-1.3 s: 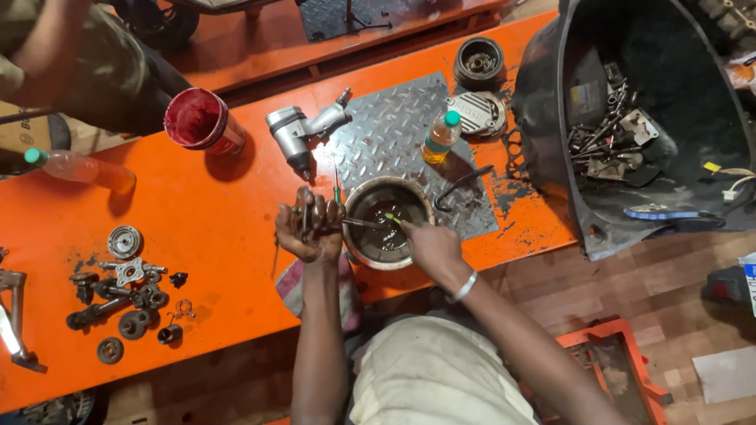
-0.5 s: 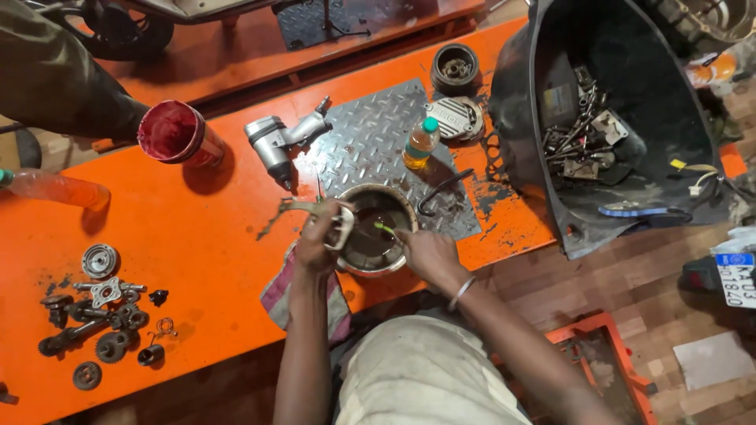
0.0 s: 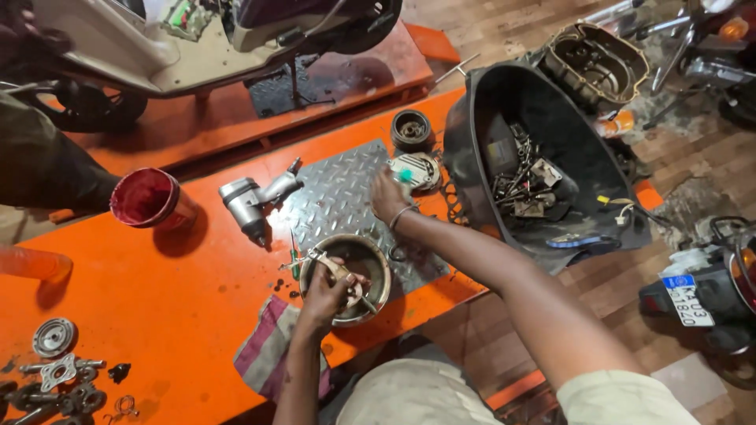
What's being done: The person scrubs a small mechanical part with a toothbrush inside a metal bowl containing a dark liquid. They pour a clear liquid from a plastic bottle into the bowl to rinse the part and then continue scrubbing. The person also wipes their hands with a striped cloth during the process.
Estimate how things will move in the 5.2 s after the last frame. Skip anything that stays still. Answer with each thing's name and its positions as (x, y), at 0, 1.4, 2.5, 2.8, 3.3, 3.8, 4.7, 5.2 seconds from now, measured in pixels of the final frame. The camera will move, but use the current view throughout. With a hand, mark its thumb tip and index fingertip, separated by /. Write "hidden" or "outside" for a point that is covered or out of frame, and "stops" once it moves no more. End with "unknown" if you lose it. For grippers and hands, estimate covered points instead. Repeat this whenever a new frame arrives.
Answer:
metal shaft with lever arm: (337, 272) (367, 272) (366, 267) (365, 269) (372, 265) (366, 270) (380, 266) (374, 273)
clear plastic bottle with green cap and label: (399, 187) (429, 291) (408, 280) (425, 280) (421, 281) (418, 284) (422, 287) (427, 286)
left hand: (352, 273)/(345, 262) (353, 258)/(367, 253) (368, 267)/(370, 259) (374, 267)/(368, 255) (372, 256)/(365, 258) (351, 247)/(361, 254) (380, 249)/(371, 253) (384, 284)/(367, 257)
right hand: (377, 198)/(381, 184) (410, 295)/(423, 253) (403, 288)/(414, 240) (404, 290)/(416, 240) (402, 291)/(419, 243) (399, 294)/(414, 250) (399, 304)/(412, 256) (423, 295)/(418, 263)

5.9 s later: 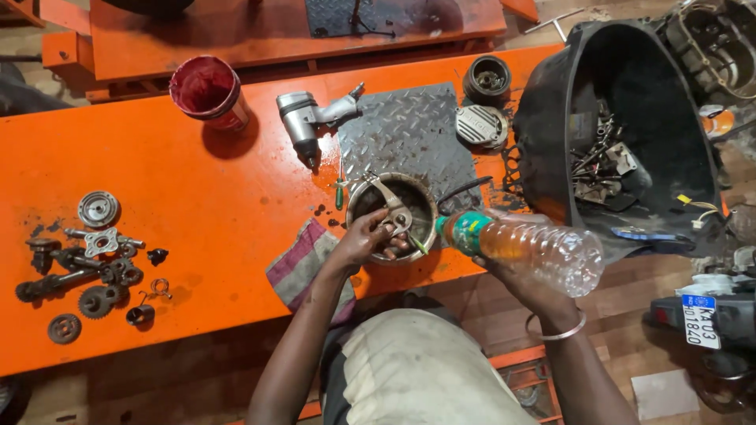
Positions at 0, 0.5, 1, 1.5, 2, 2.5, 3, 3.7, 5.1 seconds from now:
metal shaft with lever arm: (396, 214) (403, 220) (405, 206) (361, 211) (365, 209) (371, 207) (377, 212) (377, 228) (358, 217)
clear plastic bottle with green cap and label: (520, 246) (520, 257) (508, 252) (496, 263) (475, 266) (493, 276) (519, 260) (538, 257) (510, 252)
left hand: (393, 225)/(400, 217) (413, 245)/(407, 223) (414, 220)/(390, 196) (346, 190)/(351, 183) (345, 187)/(365, 187) (349, 181)/(383, 189) (363, 187)/(388, 189) (365, 193)/(389, 202) (368, 211)/(348, 215)
right hand: (494, 256)/(496, 224) (478, 262)/(493, 219) (461, 268)/(484, 218) (460, 268)/(485, 227) (456, 275)/(472, 237) (467, 280)/(474, 245) (484, 265)/(484, 232) (512, 246)/(484, 232) (483, 263)/(468, 241)

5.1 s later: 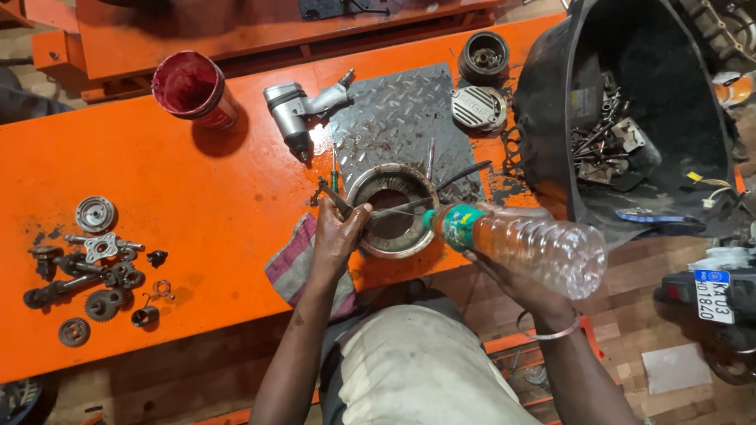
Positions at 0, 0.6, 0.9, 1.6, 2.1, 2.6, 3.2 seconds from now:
metal shaft with lever arm: (358, 213) (364, 212) (365, 212) (402, 199) (409, 207) (402, 209) (387, 207)
clear plastic bottle with green cap and label: (517, 243) (530, 237) (545, 228) (493, 267) (534, 227) (492, 167) (445, 137)
left hand: (367, 206)/(348, 211) (375, 206)/(350, 207) (376, 205)/(353, 207) (407, 210)/(399, 191) (405, 217)/(407, 211) (422, 227)/(394, 204) (420, 221)/(390, 207)
right hand: (490, 254)/(472, 233) (501, 249)/(496, 220) (525, 240)/(526, 212) (477, 272)/(461, 230) (478, 248)/(481, 206) (487, 176)/(475, 164) (460, 143)/(422, 141)

